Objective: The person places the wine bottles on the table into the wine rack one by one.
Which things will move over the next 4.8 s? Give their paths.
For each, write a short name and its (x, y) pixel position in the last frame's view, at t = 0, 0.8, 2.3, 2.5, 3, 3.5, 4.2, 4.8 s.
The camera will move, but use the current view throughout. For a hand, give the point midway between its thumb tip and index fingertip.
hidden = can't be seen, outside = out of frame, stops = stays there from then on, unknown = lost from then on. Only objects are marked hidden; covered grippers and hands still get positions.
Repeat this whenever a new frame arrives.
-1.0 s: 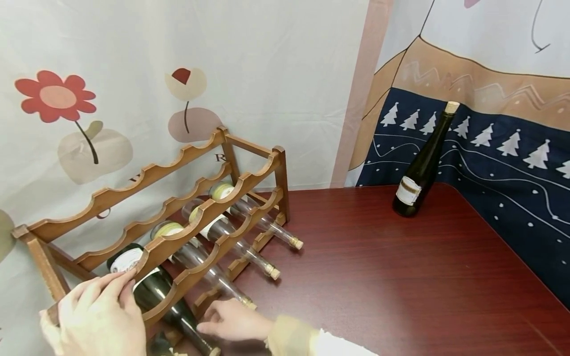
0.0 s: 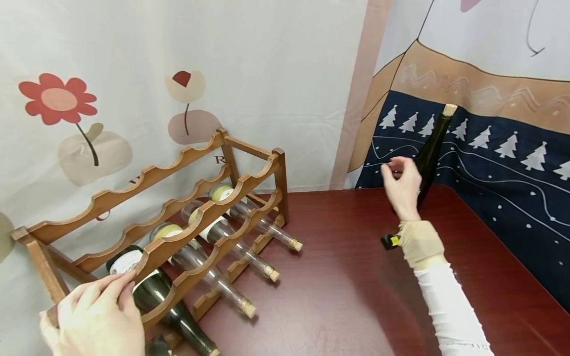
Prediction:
dark green wine bottle with white and gold label: (427, 161) (427, 161) (423, 169) (424, 170) (425, 174) (422, 179) (421, 185) (416, 190)
left hand: (121, 282) (121, 280) (119, 280) (119, 280) (119, 281) (119, 281) (121, 273) (193, 225)
right hand: (383, 162) (436, 131) (430, 135) (426, 139) (424, 144) (427, 154) (427, 161) (423, 163)

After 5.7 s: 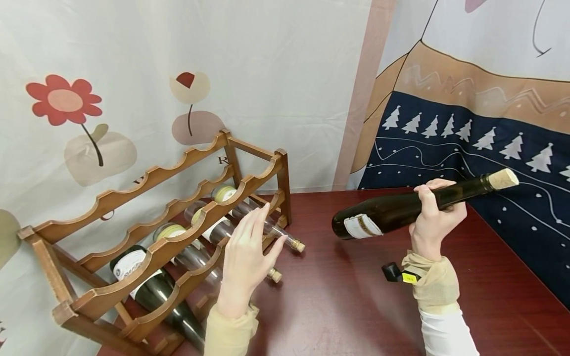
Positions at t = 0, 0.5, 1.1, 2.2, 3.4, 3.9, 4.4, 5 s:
dark green wine bottle with white and gold label: (403, 211) (394, 220) (385, 228) (369, 233) (360, 232) (345, 228) (325, 226) (323, 231)
left hand: (269, 222) (290, 227) (314, 237) (322, 245) (312, 244) (303, 240) (290, 236) (292, 237)
right hand: (420, 185) (419, 197) (416, 203) (399, 209) (390, 206) (376, 199) (366, 221) (362, 222)

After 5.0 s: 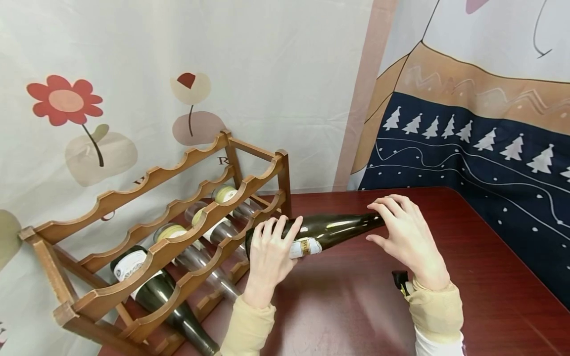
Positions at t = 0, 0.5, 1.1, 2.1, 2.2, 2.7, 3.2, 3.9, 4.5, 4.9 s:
dark green wine bottle with white and gold label: (324, 231) (324, 238) (325, 240) (329, 228) (330, 226) (329, 218) (327, 214) (315, 212) (300, 210) (289, 208)
left hand: (293, 238) (292, 237) (290, 234) (288, 227) (278, 221) (214, 210) (204, 215) stops
right hand: (363, 223) (359, 229) (360, 247) (370, 240) (371, 239) (372, 236) (367, 234) (353, 233) (337, 237) (325, 240)

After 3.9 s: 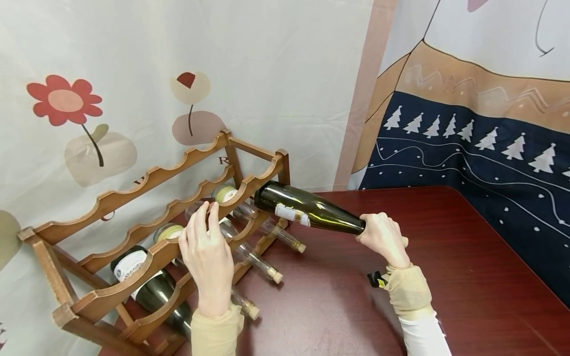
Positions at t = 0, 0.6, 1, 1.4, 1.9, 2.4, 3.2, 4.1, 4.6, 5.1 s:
dark green wine bottle with white and gold label: (315, 212) (301, 210) (290, 208) (280, 203) (272, 199) (264, 195) (254, 190) stops
right hand: (354, 233) (338, 237) (326, 240) (318, 239) (308, 233) (297, 229) (278, 221) (268, 216) (270, 210) (272, 210)

